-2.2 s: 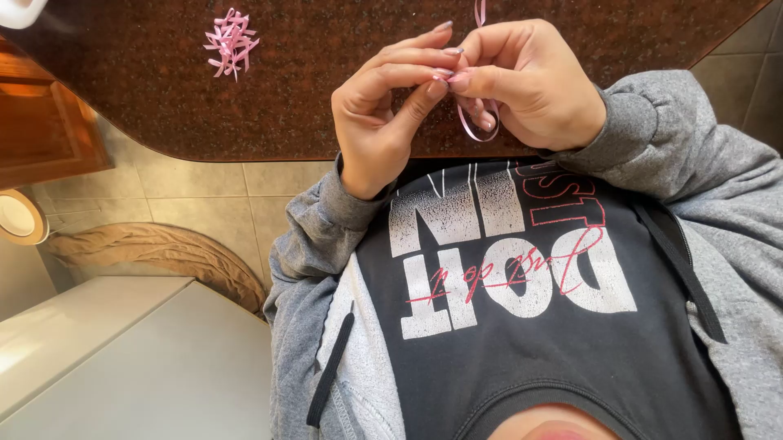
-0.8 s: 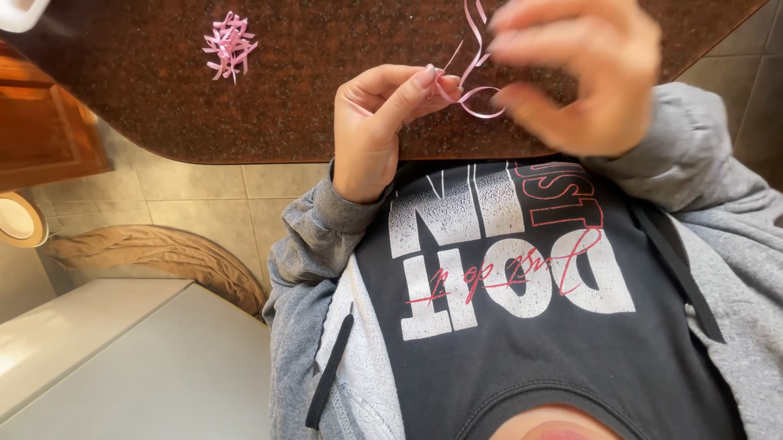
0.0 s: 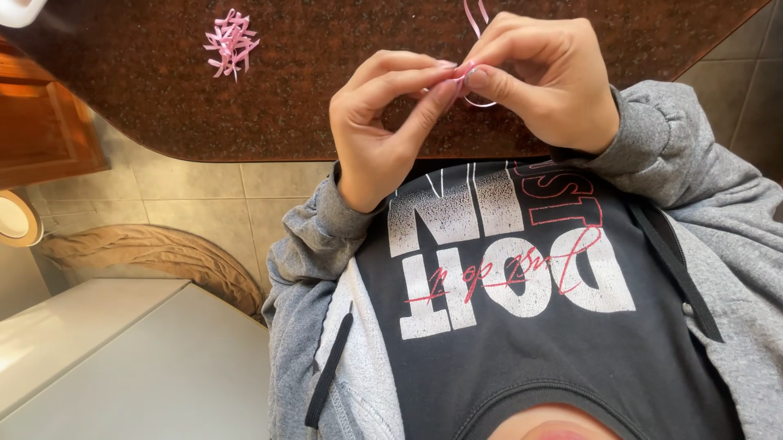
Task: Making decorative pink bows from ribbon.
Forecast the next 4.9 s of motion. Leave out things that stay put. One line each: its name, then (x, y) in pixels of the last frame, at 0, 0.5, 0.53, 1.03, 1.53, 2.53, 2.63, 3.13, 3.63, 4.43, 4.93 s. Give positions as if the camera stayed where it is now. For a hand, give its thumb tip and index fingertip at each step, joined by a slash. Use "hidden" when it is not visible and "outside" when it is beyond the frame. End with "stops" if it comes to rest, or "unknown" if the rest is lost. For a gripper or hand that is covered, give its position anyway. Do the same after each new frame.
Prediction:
long thin pink ribbon: (462, 76) (459, 77) (459, 76) (465, 74) (474, 84) (484, 124) (485, 112) (464, 88) (464, 93) (461, 86) (450, 92)
left hand: (454, 87)/(452, 71) (440, 81)/(444, 77) (440, 81)/(445, 76) (459, 98)/(458, 94) (450, 119)/(448, 124) (475, 135)/(484, 135) (469, 135)/(481, 127) (458, 103)/(461, 73) (465, 102)/(467, 83) (450, 95)/(444, 96) (438, 89)/(433, 93)
right hand: (466, 71)/(460, 80) (460, 90)/(464, 78) (460, 86)/(465, 78) (464, 63)/(472, 70) (515, 63)/(499, 31) (486, 118)/(496, 118) (496, 104)/(498, 105) (473, 83)/(480, 95) (468, 92)/(477, 90) (473, 86)/(457, 78) (454, 98)/(457, 88)

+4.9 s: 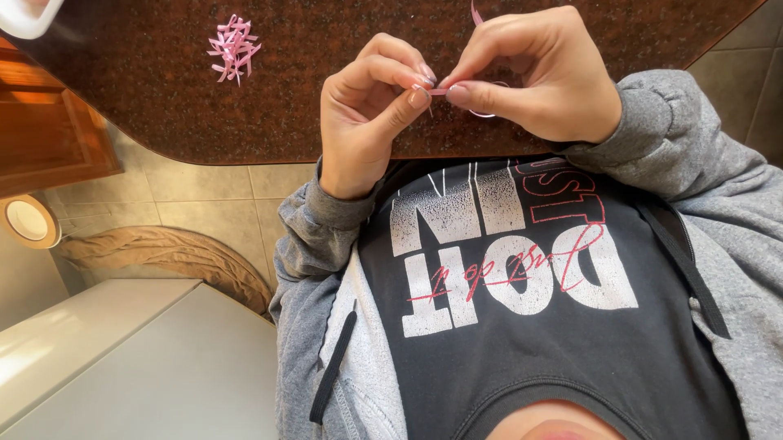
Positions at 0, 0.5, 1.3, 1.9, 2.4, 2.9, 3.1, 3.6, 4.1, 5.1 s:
long thin pink ribbon: (439, 92) (458, 90) (453, 90) (451, 91) (448, 108) (454, 113) (449, 100) (446, 98) (448, 92) (454, 139)
left hand: (425, 90)/(421, 94) (439, 101)/(436, 99) (454, 103)/(449, 100) (452, 94)/(448, 93) (453, 112)/(448, 95) (452, 110)/(447, 109) (449, 100)/(445, 103) (448, 101)/(439, 92) (450, 112)/(427, 69) (441, 148)/(452, 144)
right hand: (445, 97)/(448, 88) (477, 99)/(474, 92) (459, 95)/(458, 88) (453, 82)/(464, 88) (449, 107)/(459, 110) (458, 120)/(454, 109) (450, 118)/(454, 101) (448, 96)/(447, 83) (456, 97)/(443, 76) (472, 115)/(450, 139)

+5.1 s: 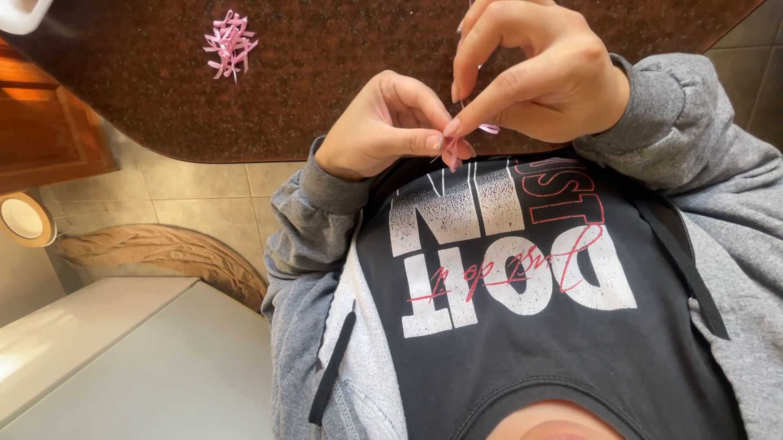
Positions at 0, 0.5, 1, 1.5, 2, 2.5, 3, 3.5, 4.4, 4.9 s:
long thin pink ribbon: (459, 134) (470, 118) (429, 110) (458, 111) (452, 108) (454, 118) (445, 106) (446, 112) (457, 89) (463, 79)
left hand: (445, 143)/(455, 139) (447, 134)/(451, 134) (419, 101)/(418, 104) (448, 130)/(444, 130) (452, 124)/(450, 119) (453, 143)/(447, 140) (448, 132)/(451, 129) (445, 134)/(452, 135) (448, 108)/(454, 107) (448, 95)/(460, 88)
right hand: (478, 110)/(455, 134) (469, 78)/(460, 76) (434, 128)/(440, 119) (470, 111)/(458, 92) (463, 116)/(455, 104) (467, 128)/(459, 129) (459, 115)/(451, 106) (463, 114)/(450, 107) (452, 84)/(464, 91) (466, 69)/(475, 80)

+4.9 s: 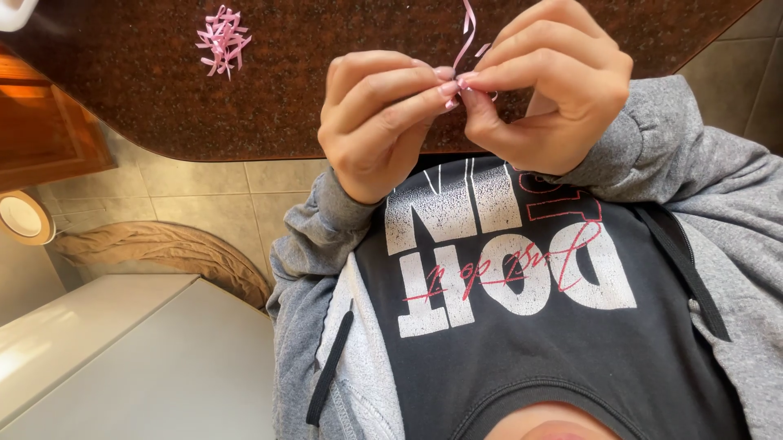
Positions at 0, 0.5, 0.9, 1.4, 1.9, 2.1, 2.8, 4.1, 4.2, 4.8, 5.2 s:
long thin pink ribbon: (458, 81) (447, 96) (445, 107) (445, 106) (450, 93) (453, 91) (441, 111) (457, 108) (456, 107) (441, 96) (440, 90)
left hand: (442, 98)/(454, 90) (427, 106)/(446, 87) (444, 110)/(441, 112) (447, 105)/(435, 109) (449, 132)/(445, 132) (447, 141)/(447, 138) (438, 115)/(430, 121) (438, 144)/(442, 131) (437, 147)/(444, 133) (437, 114)/(429, 111) (437, 103)/(425, 104)
right hand: (461, 70)/(470, 81) (453, 97)/(451, 89) (450, 105)/(442, 100) (445, 103)/(445, 105) (462, 135)/(451, 115) (474, 131)/(455, 131) (468, 134)/(444, 119) (482, 125)/(453, 118) (483, 124)/(453, 119) (474, 113)/(446, 97) (454, 96)/(440, 68)

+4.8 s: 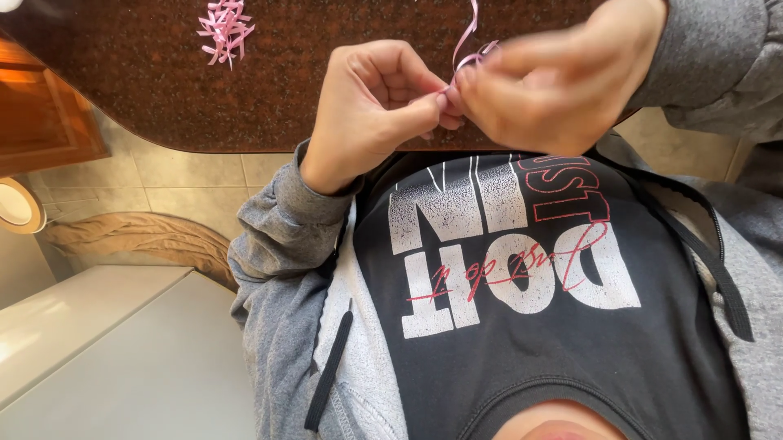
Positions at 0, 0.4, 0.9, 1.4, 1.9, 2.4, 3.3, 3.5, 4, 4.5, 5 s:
long thin pink ribbon: (453, 83) (452, 77) (442, 84) (443, 86) (441, 61) (442, 51) (440, 40) (438, 41) (437, 46) (446, 45) (445, 31)
left hand: (447, 102)/(440, 99) (448, 91)/(436, 92) (447, 92)/(435, 95) (448, 96)/(435, 99) (439, 68)/(439, 60) (446, 74)/(443, 44) (439, 59)/(437, 28) (444, 60)/(435, 32) (436, 57)/(428, 40) (430, 48)/(435, 25) (431, 50)/(438, 36)
right hand: (487, 102)/(458, 84) (466, 83)/(454, 53) (463, 98)/(449, 75) (460, 98)/(449, 77) (444, 81)/(451, 49) (443, 58)/(458, 36) (443, 53)/(454, 40) (442, 52)/(447, 38) (442, 52)/(453, 39) (457, 32)/(458, 41) (451, 30)/(434, 24)

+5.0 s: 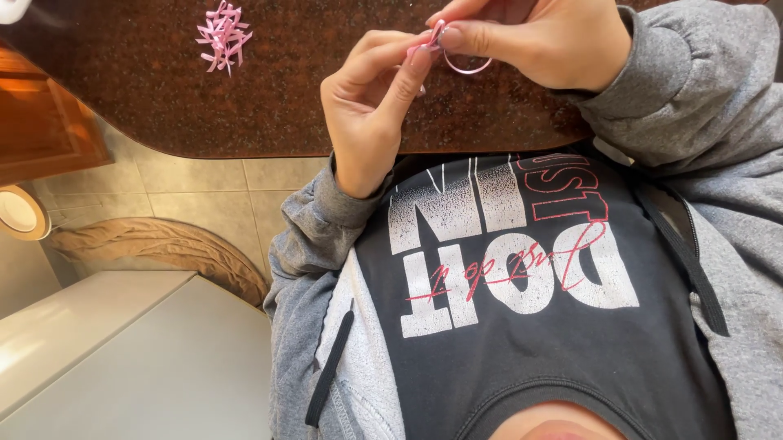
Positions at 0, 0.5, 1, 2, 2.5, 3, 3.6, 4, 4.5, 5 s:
left hand: (424, 58)/(430, 44) (419, 60)/(425, 64) (424, 64)/(422, 32) (401, 58)/(414, 60) (422, 56)/(423, 41) (443, 77)/(436, 34) (423, 59)/(429, 47) (419, 61)/(430, 54) (423, 59)/(431, 52) (425, 61)/(429, 47)
right hand: (444, 38)/(428, 32) (432, 62)/(433, 39) (440, 48)/(447, 43) (450, 36)/(438, 18) (442, 67)/(434, 47) (433, 63)/(448, 53) (434, 54)/(441, 53) (435, 59)/(453, 65) (435, 75)/(449, 65) (444, 46)/(441, 48)

